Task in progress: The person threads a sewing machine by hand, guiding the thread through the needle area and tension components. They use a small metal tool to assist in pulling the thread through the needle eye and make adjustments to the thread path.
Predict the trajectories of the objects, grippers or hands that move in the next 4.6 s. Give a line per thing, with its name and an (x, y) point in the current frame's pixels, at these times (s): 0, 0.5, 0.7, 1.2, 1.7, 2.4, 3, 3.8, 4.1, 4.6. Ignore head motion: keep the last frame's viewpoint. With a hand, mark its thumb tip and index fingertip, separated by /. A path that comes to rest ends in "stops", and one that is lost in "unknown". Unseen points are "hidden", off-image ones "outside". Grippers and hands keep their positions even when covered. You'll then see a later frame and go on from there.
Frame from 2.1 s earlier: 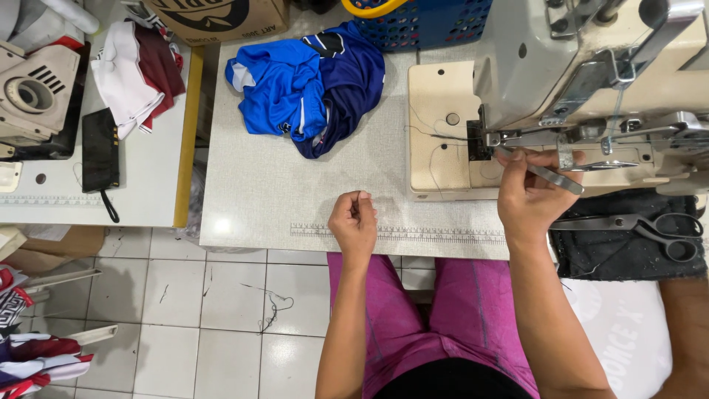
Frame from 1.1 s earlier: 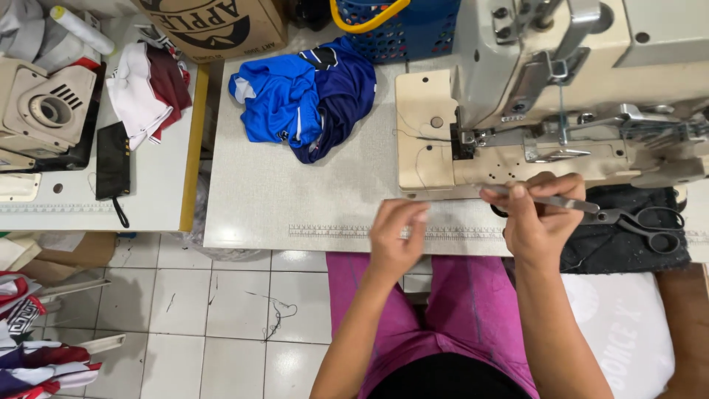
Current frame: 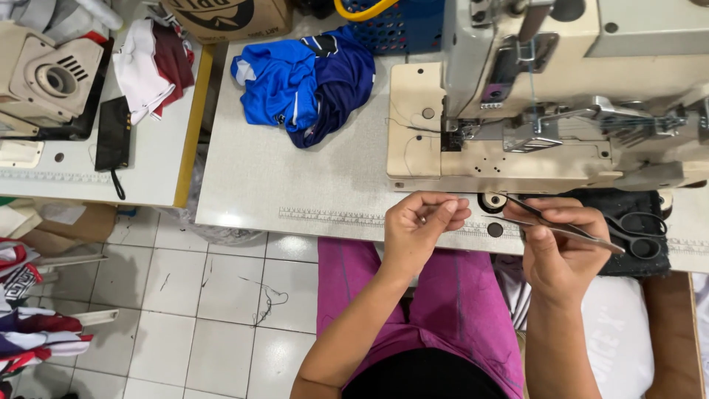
metal tweezers: (559, 227) (520, 242) (516, 237) (506, 231) (513, 209) (522, 213) (515, 214) (517, 205) (516, 206) (510, 147)
thin blue sewing thread: (469, 197) (450, 191) (447, 190) (451, 196) (446, 187) (453, 191) (451, 191) (455, 191) (453, 192) (460, 138)
left hand: (455, 207)/(458, 201) (442, 195)/(446, 200) (439, 193)/(449, 201) (444, 193)/(451, 205) (431, 186)/(450, 187) (452, 200)/(454, 196) (452, 201)/(452, 196) (456, 202)/(453, 187) (447, 195)/(451, 190) (377, 193)/(373, 185)
right hand: (539, 228)/(551, 217) (484, 228)/(501, 229) (478, 219)/(493, 229) (472, 214)/(485, 227) (493, 195)/(511, 204) (495, 200)/(520, 208) (491, 200)/(515, 206) (492, 194)/(516, 198) (487, 194)/(510, 198) (491, 139)/(514, 142)

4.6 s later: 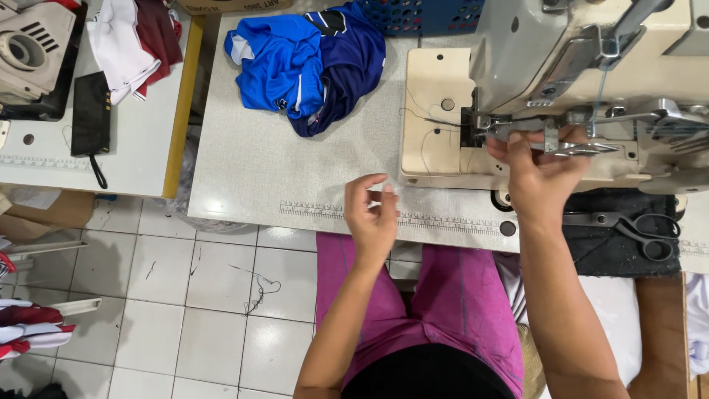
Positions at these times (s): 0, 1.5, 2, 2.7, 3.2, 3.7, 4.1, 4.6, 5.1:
metal tweezers: (536, 144) (535, 141) (535, 140) (533, 139) (531, 140) (557, 151) (544, 171) (622, 193) (645, 197)
left hand: (389, 188)/(385, 179) (368, 189)/(366, 185) (367, 189)/(365, 184) (366, 189)/(365, 184) (366, 189)/(365, 184) (369, 202)/(366, 193) (379, 205)/(376, 196) (514, 179)/(515, 170) (533, 182)/(537, 177)
right hand: (516, 134)/(541, 139) (515, 129)/(535, 134) (515, 132)/(532, 132) (512, 129)/(530, 135) (514, 131)/(536, 133) (510, 140)/(536, 135) (494, 164)/(504, 167) (572, 180)/(586, 182) (587, 185)/(601, 187)

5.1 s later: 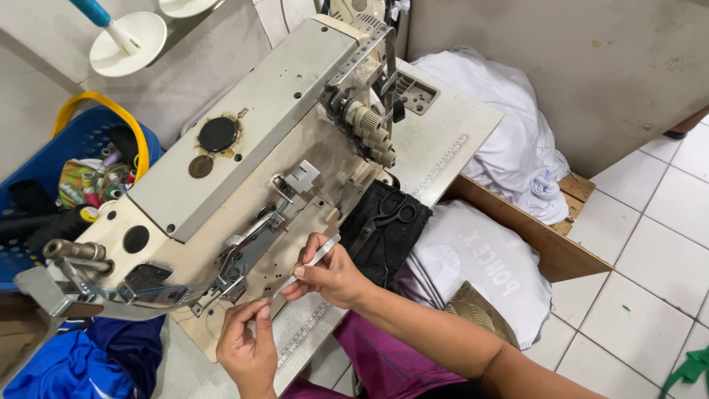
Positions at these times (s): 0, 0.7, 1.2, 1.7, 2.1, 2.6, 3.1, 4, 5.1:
metal tweezers: (308, 264) (349, 263) (361, 258) (361, 258) hidden hidden hidden (318, 298) (303, 291)
black-handled scissors: (377, 223) (377, 223) (384, 218) (373, 223) (390, 283) (338, 290) (379, 223) (355, 244) (355, 244)
left hand: (265, 308)/(266, 301) (268, 291)/(270, 285) (297, 310)/(292, 300) (282, 314)/(279, 306) (307, 294)/(306, 287) (277, 317)/(273, 314) (293, 341)/(288, 337) (277, 325)/(277, 313) (278, 330)/(273, 316)
right hand: (295, 272)/(306, 261) (347, 247)/(342, 245) (351, 248)/(352, 245) (348, 251)/(349, 250) (375, 292)/(376, 293) (317, 293)/(325, 308) (347, 248)/(340, 246) (302, 318)/(306, 304) (283, 303)/(293, 292)

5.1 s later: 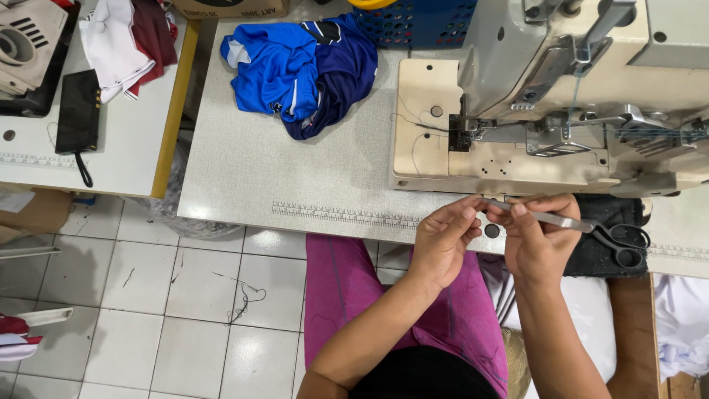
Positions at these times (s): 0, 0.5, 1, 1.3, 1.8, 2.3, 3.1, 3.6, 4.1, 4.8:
metal tweezers: (539, 216) (529, 161) (528, 152) stops
thin blue sewing thread: (482, 198) (472, 152) (474, 140) stops
left hand: (472, 214)/(474, 200) (377, 180)/(373, 173) (368, 182)/(368, 176) stops
right hand: (516, 205)/(534, 207) (509, 153)/(523, 157) (511, 143)/(528, 142) (508, 141)/(522, 141) (508, 141)/(524, 140) (505, 142)/(518, 144) stops

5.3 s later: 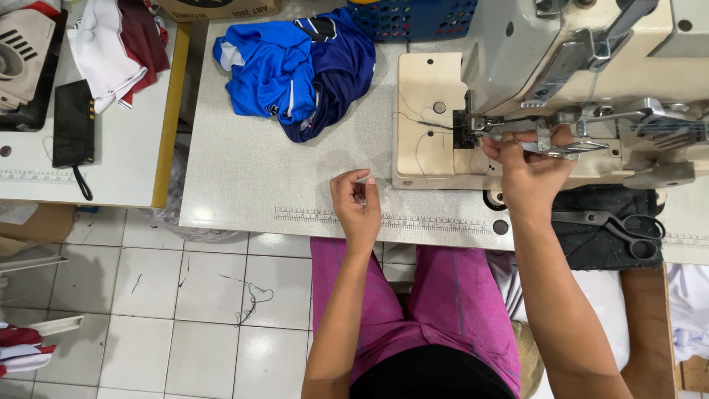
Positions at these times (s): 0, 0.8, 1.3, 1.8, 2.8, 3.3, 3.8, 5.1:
metal tweezers: (530, 145) (529, 145) (529, 144) (528, 144) (529, 145) (535, 146) (541, 150) (523, 206)
thin blue sewing thread: (474, 132) (474, 133) (474, 132) (471, 131) (466, 124) (431, 125) (418, 117) (438, 120)
left hand: (368, 180)/(368, 175) (367, 179)/(368, 176) (367, 180)/(367, 175) (405, 155)/(408, 145) (456, 124)/(455, 129) (409, 104)/(413, 95) (357, 103)/(365, 94) (428, 135)/(428, 126)
right hand: (507, 135)/(518, 139) (509, 132)/(524, 137) (508, 132)/(520, 136) (506, 132)/(522, 136) (503, 132)/(528, 135) (518, 133)/(546, 136) (525, 140)/(543, 144) (493, 188)/(492, 188)

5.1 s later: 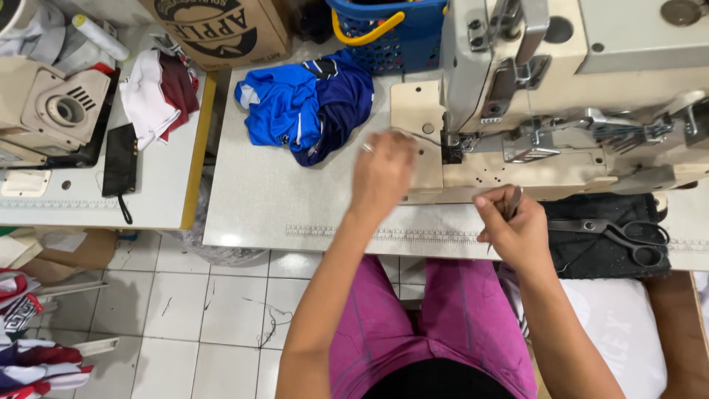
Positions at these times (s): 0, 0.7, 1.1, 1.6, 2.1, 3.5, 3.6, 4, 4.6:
metal tweezers: (510, 213) (553, 257) (556, 230) (528, 242) (512, 238) (504, 167) stops
thin blue sewing thread: (423, 139) (462, 188) (463, 197) (460, 192) (460, 195) (461, 150) stops
left hand: (415, 152)/(415, 144) (465, 206)/(466, 203) (457, 203)/(458, 200) (453, 196)/(458, 197) (456, 194)/(459, 200) (357, 187)/(363, 190) stops
right hand: (480, 198)/(480, 198) (558, 231)/(515, 246) (536, 228)/(539, 224) (491, 225)/(510, 231) (480, 213)/(490, 230) (483, 158)/(494, 165) stops

